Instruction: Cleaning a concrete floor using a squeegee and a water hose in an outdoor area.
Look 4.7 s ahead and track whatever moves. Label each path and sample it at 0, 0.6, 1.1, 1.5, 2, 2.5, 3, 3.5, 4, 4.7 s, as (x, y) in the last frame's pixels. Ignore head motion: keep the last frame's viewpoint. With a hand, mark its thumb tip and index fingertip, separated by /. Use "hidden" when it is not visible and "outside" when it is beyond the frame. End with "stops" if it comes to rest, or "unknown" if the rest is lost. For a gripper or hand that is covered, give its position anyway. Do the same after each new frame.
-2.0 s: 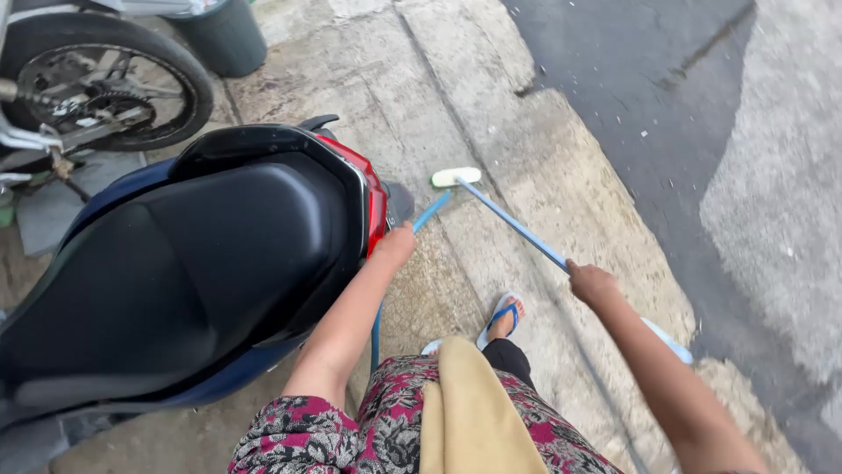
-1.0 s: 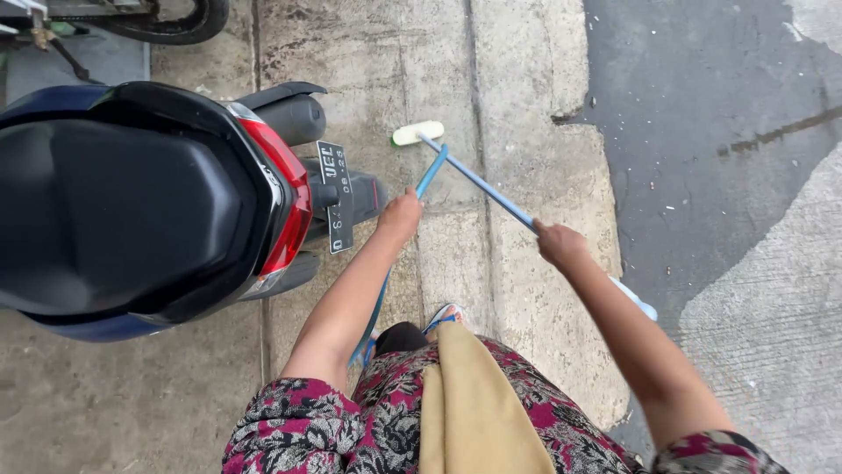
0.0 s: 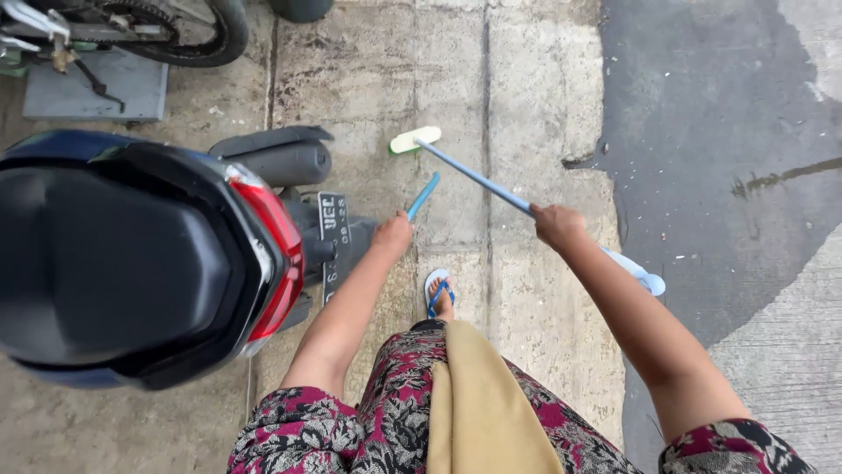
long-handled blue scrub brush with white head: (513, 200) (525, 167) (537, 112) (527, 96) (513, 76) (482, 42) (416, 20) (371, 13) outside outside
blue water hose: (420, 201) (435, 145) (396, 122) (408, 131) (399, 113) (423, 34) (335, 68) (310, 89) (306, 58) (314, 38)
left hand: (412, 225)/(397, 214) (433, 171)/(419, 165) (401, 150)/(382, 150) (417, 158)/(399, 161) (412, 138)/(397, 141) (438, 58)/(426, 67) (354, 88)/(347, 100) (330, 105)/(318, 119) (325, 75)/(319, 89) (332, 54)/(322, 68)
right hand: (543, 222)/(531, 208) (567, 189)/(550, 175) (584, 121)/(563, 112) (577, 101)/(557, 94) (559, 76)/(538, 70) (535, 36)/(516, 34) (455, 12)/(436, 13) outside outside outside

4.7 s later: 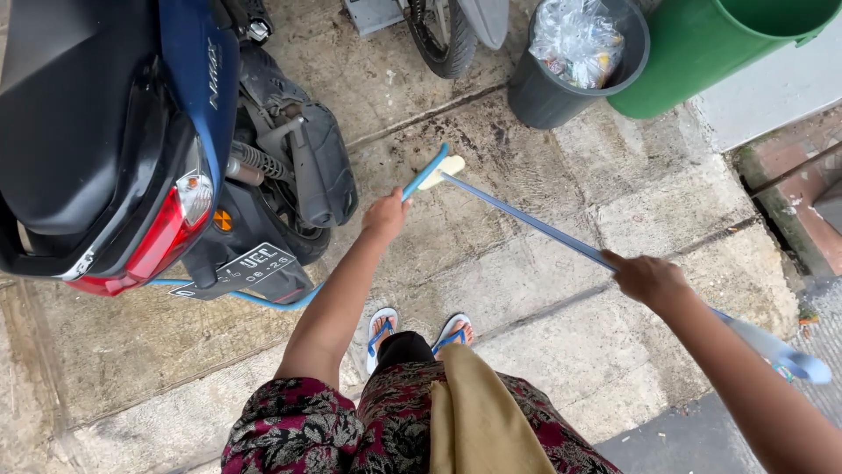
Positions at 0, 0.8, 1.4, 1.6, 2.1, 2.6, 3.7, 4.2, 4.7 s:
long-handled blue scrub brush with white head: (572, 242) (580, 247) (551, 246) (554, 284) (532, 254) (549, 295) (495, 433) (465, 442) (390, 374)
blue water hose: (421, 176) (435, 153) (451, 153) (452, 154) (467, 161) (467, 174) (441, 317) (394, 337) (316, 326)
left hand: (411, 201)/(400, 195) (425, 171)/(416, 167) (437, 173)/(430, 168) (433, 173)/(430, 167) (440, 171)/(442, 167) (437, 183)/(439, 179) (410, 319)/(418, 307) (364, 341)/(375, 325) (284, 341)/(299, 325)
right hand: (618, 276)/(602, 255) (620, 283)/(608, 263) (578, 299)/(575, 274) (584, 349)/(583, 324) (544, 298)/(550, 280) (559, 344)/(565, 326) outside outside (398, 437)/(409, 411)

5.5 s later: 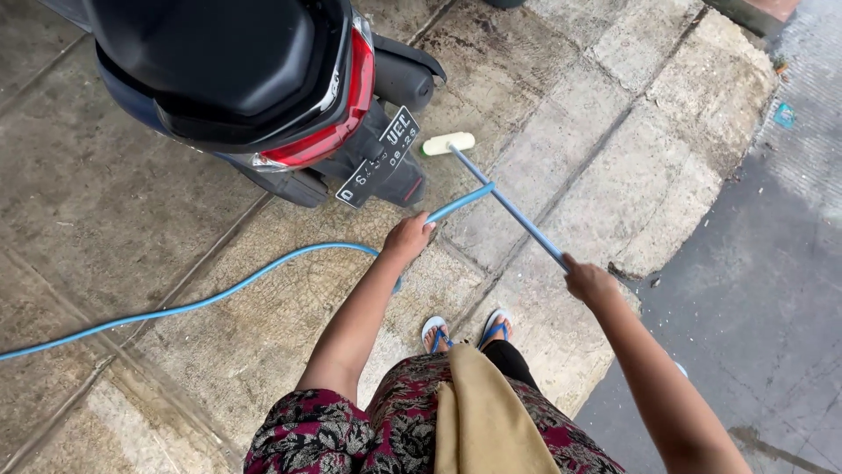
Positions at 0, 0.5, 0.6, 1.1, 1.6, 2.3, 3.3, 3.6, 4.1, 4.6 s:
long-handled blue scrub brush with white head: (537, 233) (552, 310) (558, 338) (539, 396) (524, 411) (478, 434) outside outside outside outside
blue water hose: (453, 207) (465, 226) (469, 234) (472, 292) (467, 323) (456, 331) outside outside outside outside
left hand: (430, 228)/(429, 221) (441, 243)/(441, 234) (444, 250)/(444, 240) (445, 303)/(446, 288) (437, 332)/(439, 318) (424, 328)/(430, 320) (384, 458)/(394, 448) outside outside outside
right hand: (565, 276)/(562, 258) (586, 372)/(582, 347) (594, 401)/(590, 372) (554, 457)/(558, 428) outside/(536, 456) outside outside outside outside outside

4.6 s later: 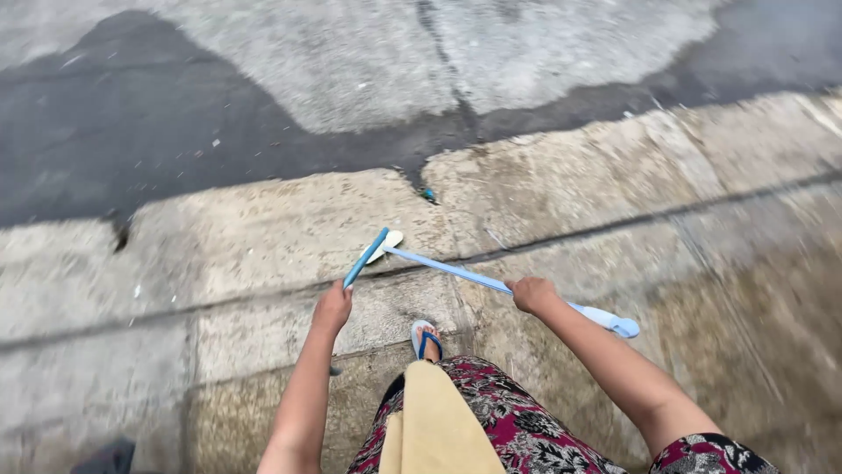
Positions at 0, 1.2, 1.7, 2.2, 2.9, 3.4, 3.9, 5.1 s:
long-handled blue scrub brush with white head: (487, 282) outside outside outside outside outside outside outside
blue water hose: (360, 263) (547, 397) (553, 411) (535, 447) outside outside outside outside
left hand: (349, 286)/(346, 289) (519, 402)/(506, 396) (528, 420)/(514, 410) (510, 465)/(495, 454) outside outside outside outside
right hand: (518, 287)/(505, 284) outside outside outside outside outside outside outside

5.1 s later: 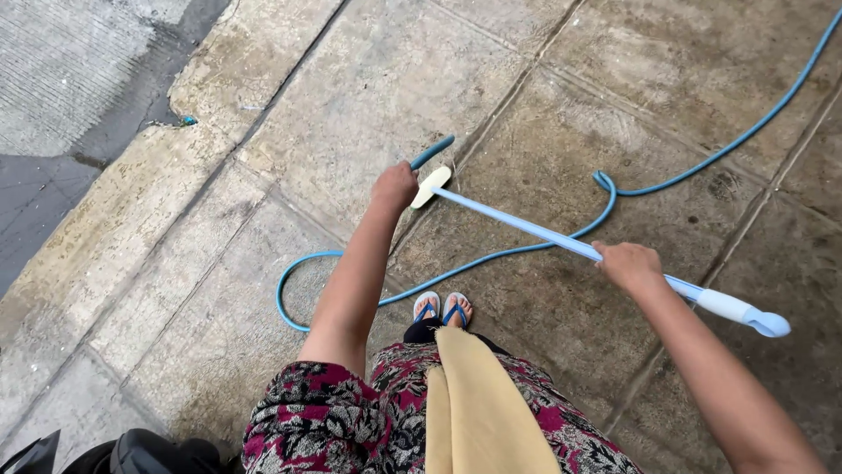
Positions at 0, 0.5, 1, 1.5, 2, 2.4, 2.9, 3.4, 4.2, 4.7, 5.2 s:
long-handled blue scrub brush with white head: (572, 245) (546, 218) (602, 171) (629, 130) (641, 112) (639, 103) (644, 94) (619, 93) (639, 102) (629, 95) (594, 95)
blue water hose: (426, 155) (424, 130) (442, 122) (463, 97) (459, 87) (455, 91) (468, 87) (472, 96) (475, 106) (466, 112) (463, 115)
left hand: (418, 171)/(409, 179) (419, 145)/(409, 153) (436, 140)/(427, 149) (461, 117)/(453, 128) (459, 107)/(451, 118) (458, 108)/(452, 122) (470, 106)/(462, 118) (474, 114)/(465, 126) (478, 125)/(469, 138) (470, 132)/(462, 145) (468, 134)/(461, 147)
right hand: (597, 260)/(594, 243) (575, 239)/(566, 229) (632, 183)/(619, 174) (661, 134)/(644, 127) (675, 112)/(656, 108) (674, 103)/(655, 101) (680, 87)/(656, 91) (654, 85)/(630, 93) (679, 91)/(652, 99) (668, 85)/(642, 92) (625, 86)/(602, 93)

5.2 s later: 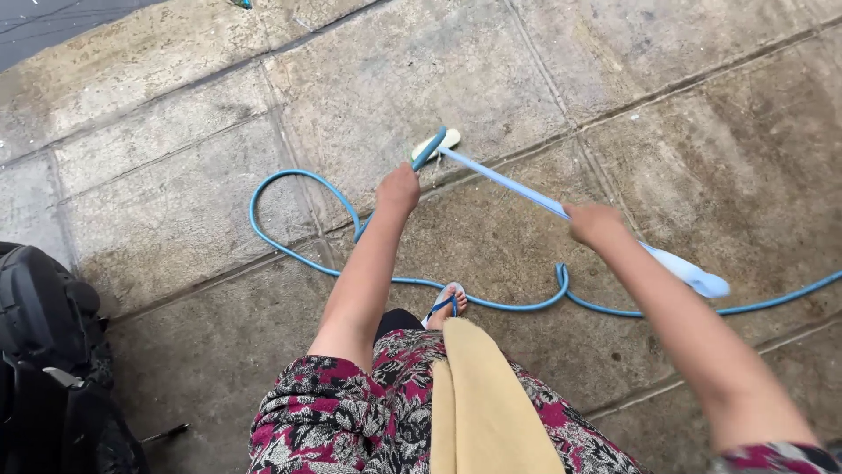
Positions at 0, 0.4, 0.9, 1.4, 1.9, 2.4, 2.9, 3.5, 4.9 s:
long-handled blue scrub brush with white head: (553, 207) (537, 205) (548, 229) (506, 221) (558, 201) (619, 184) (624, 167) (574, 151) (533, 134)
blue water hose: (425, 154) (425, 161) (415, 150) (389, 167) (414, 146) (440, 121) (443, 123) (444, 128) (425, 103)
left hand: (419, 174)/(409, 181) (418, 181)/(410, 189) (406, 172)/(397, 178) (381, 189)/(374, 193) (409, 172)/(400, 178) (437, 146)/(426, 155) (441, 145)/(432, 155) (443, 151)/(434, 162) (422, 126)/(415, 137)
right hand: (579, 216)/(563, 208) (557, 211)/(551, 212) (579, 240)/(562, 230) (531, 237)/(522, 230) (592, 214)/(575, 201) (649, 191)/(632, 179) (655, 169)/(631, 162) (597, 150)/(590, 156) (561, 137)/(547, 139)

